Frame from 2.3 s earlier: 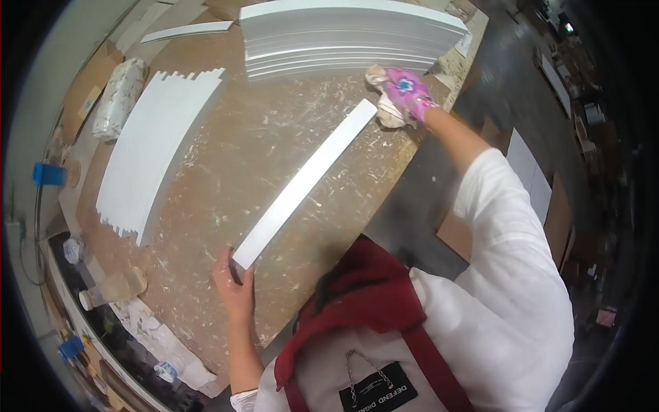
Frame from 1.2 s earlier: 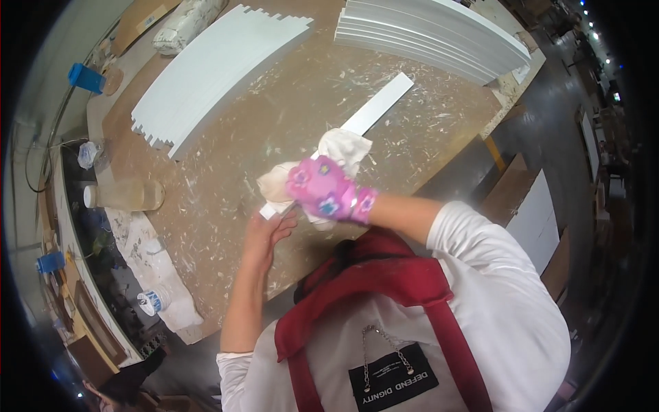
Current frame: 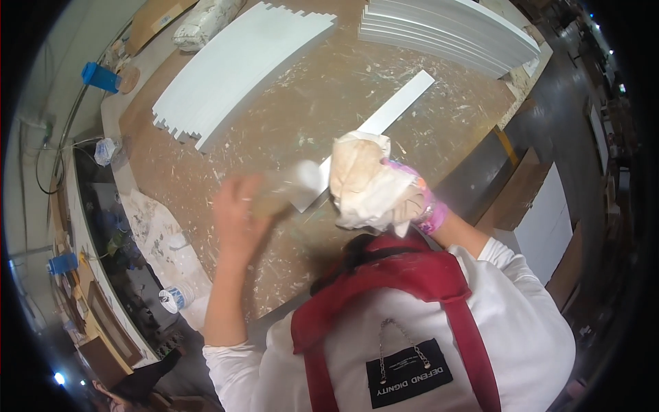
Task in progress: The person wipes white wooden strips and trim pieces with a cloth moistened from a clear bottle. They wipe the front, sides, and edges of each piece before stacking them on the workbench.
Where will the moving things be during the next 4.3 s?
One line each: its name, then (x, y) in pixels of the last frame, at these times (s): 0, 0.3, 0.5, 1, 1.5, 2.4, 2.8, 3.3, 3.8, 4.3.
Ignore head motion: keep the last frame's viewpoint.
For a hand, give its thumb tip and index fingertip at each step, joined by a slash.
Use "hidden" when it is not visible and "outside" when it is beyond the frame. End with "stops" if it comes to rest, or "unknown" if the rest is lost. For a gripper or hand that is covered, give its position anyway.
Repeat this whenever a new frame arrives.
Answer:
off-white cloth: (369, 183) (360, 181) (363, 175) (328, 173) (418, 124) (336, 161) (353, 152) (376, 143) (381, 128) (436, 85)
clear bottle with white cap: (270, 193) (285, 198) (286, 199) (206, 184) (163, 187) stops
white wooden strip: (373, 126) (373, 126) (373, 126) (373, 126) (373, 126) (361, 138) (371, 132) (366, 134) (367, 132) (372, 137)
left hand: (265, 209)/(256, 174) (270, 209)/(293, 178) (271, 210)/(296, 179) (225, 186)/(189, 178) (193, 199)/(154, 213) (309, 208)/(272, 182) (305, 212)/(273, 186) (299, 219)/(271, 192) stops
right hand: (383, 192)/(365, 173) (380, 188)/(352, 150) (389, 183)/(358, 142) (353, 163)/(326, 142) (432, 118)/(420, 100) (331, 166)/(326, 159) (334, 166)/(332, 151) (364, 143)/(361, 140) (365, 142)/(363, 132) (425, 81)/(427, 76)

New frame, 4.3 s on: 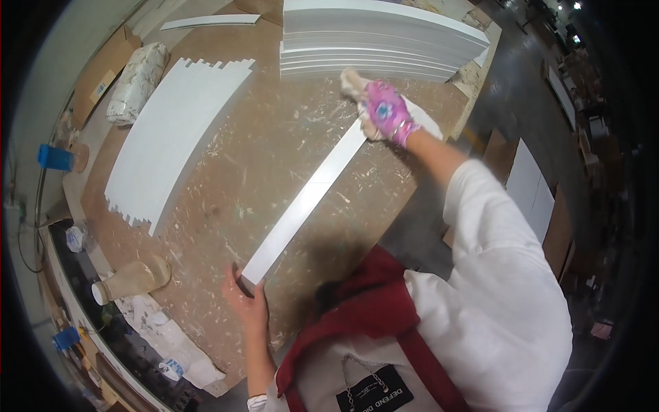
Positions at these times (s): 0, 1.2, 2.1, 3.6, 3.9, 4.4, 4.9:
off-white cloth: (376, 108) (297, 242) (286, 162) (242, 248) (264, 235) (331, 151) (460, 158)
white wooden strip: (311, 193) (308, 192) (303, 199) (303, 195) (334, 156) (305, 199) (199, 151)
left hand: (260, 283)/(230, 266) (258, 278)/(226, 266) (339, 232)/(324, 209) (358, 194)/(341, 167) (355, 193)/(337, 168) (311, 206)/(295, 193) (197, 173)/(184, 163)
right hand: (363, 107)/(365, 100) (269, 248)/(264, 271) (275, 156)/(272, 147) (247, 284)/(239, 283) (271, 270)/(269, 269) (336, 125)/(321, 94) (480, 146)/(478, 130)

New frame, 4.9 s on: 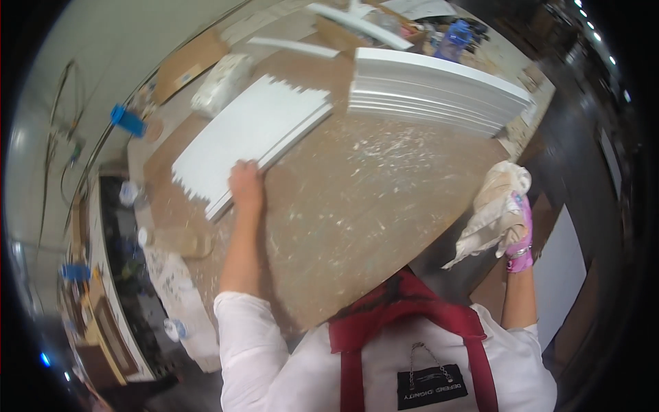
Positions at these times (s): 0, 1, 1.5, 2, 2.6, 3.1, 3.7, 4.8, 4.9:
off-white cloth: (492, 211) (497, 199) (479, 170) (393, 221) (343, 243) (396, 213) (453, 171) (378, 211) (344, 234)
white wooden strip: hidden (398, 199) (391, 213) (383, 214) (383, 215) (378, 222) (381, 217) (377, 220) (386, 215)
left hand: (262, 174)/(253, 163) (325, 243)/(313, 225) (323, 267)/(311, 246) (309, 271)/(294, 246) (316, 265)/(293, 240) (314, 267)/(288, 241) (305, 272)/(285, 246) (317, 266)/(294, 240) (317, 267)/(295, 240)
right hand: (512, 202)/(513, 187) (494, 194)/(493, 184) (472, 160)/(472, 158) (375, 215)/(374, 207) (332, 249)/(329, 240) (355, 226)/(360, 220) (457, 163)/(456, 157) (352, 221)/(350, 216) (333, 250)/(331, 247)

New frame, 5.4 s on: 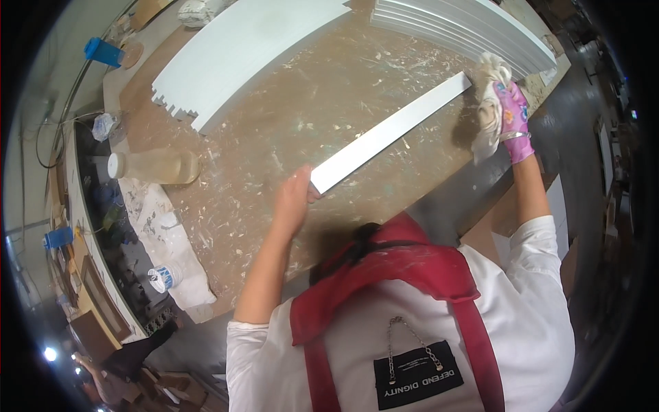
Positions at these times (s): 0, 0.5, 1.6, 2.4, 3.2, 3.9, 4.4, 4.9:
off-white cloth: (489, 103) (431, 101) (451, 101) (469, 93) (426, 122) (447, 114) (382, 140) (422, 138)
white wooden strip: (391, 128) (385, 132) (374, 135) (375, 128) (370, 139) (383, 130) (390, 122) (381, 126)
left hand: (312, 174)/(316, 176) (320, 183)/(316, 172) (311, 184)/(308, 175) (309, 189)/(297, 176) (300, 197)/(291, 177) (305, 193)/(297, 173) (308, 191)/(276, 160) (178, 185)/(142, 186)
right hand: (493, 83)/(487, 79) (409, 105)/(407, 98) (438, 84)/(436, 87) (462, 72)/(463, 66) (417, 99)/(406, 100) (406, 118)/(400, 109) (340, 157)/(342, 151) (434, 122)/(407, 118)

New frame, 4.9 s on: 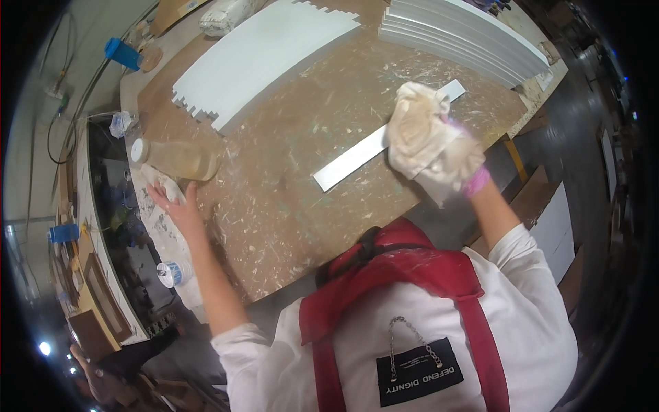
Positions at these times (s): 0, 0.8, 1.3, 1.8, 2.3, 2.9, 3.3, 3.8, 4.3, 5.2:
off-white cloth: (427, 139) (375, 160) (330, 156) (456, 115) (381, 136) (357, 154) (425, 122) (397, 133) (428, 91) (313, 153)
clear bottle with white cap: (175, 159) (285, 154) (229, 153) (171, 157) stops
white wooden strip: (383, 138) (383, 138) (383, 138) (383, 138) (396, 134) (393, 130) (383, 143) (385, 140) (384, 149) (402, 140)
left hand: (196, 181)/(160, 179) (268, 165)/(298, 138) (241, 166)/(215, 145) (192, 165)/(159, 170) (333, 192)/(301, 158) (324, 197)/(291, 167) (322, 199)/(290, 170) (318, 201)/(293, 173) (380, 194)/(376, 158) (409, 178)/(402, 151)
right hand: (437, 124)/(413, 121) (392, 162)/(373, 133) (370, 142)/(344, 133) (464, 131)/(463, 109) (363, 155)/(357, 148) (353, 168)/(348, 155) (421, 102)/(422, 95) (389, 138)/(380, 125) (435, 88)/(429, 80) (300, 171)/(290, 165)

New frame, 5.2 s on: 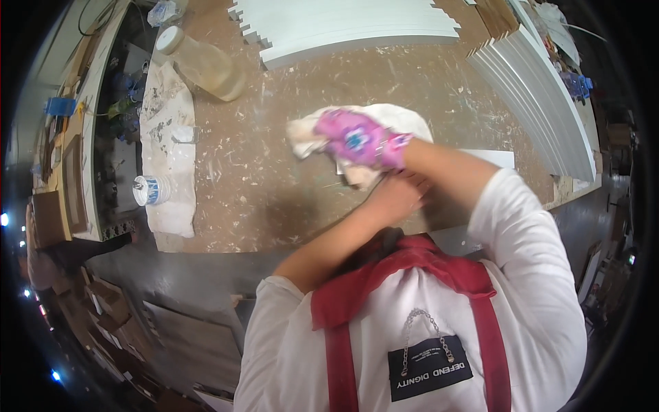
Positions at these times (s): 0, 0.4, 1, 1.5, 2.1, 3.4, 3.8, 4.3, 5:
off-white cloth: (355, 134) (347, 140) (470, 158) (488, 162) (519, 171) (511, 160) (433, 137) (378, 99) (418, 136)
white wooden strip: (432, 160) (433, 155) (422, 152) (410, 151) (436, 150) (411, 154) (408, 160) (418, 157) (407, 151)
left hand: (428, 204)/(435, 175) (425, 206)/(430, 179) (341, 172)/(335, 148) (329, 150)/(323, 149) (342, 174)/(345, 151) (373, 168)/(389, 149) (419, 204)/(427, 169) (372, 192)/(377, 160) (322, 171)/(311, 130)
right hand: (332, 144)/(325, 134) (328, 125)/(327, 106) (471, 163)/(472, 152) (481, 161)/(485, 150) (514, 165)/(514, 157) (519, 162)/(518, 159) (449, 148)/(442, 125) (387, 99)/(379, 92) (418, 156)/(415, 140)

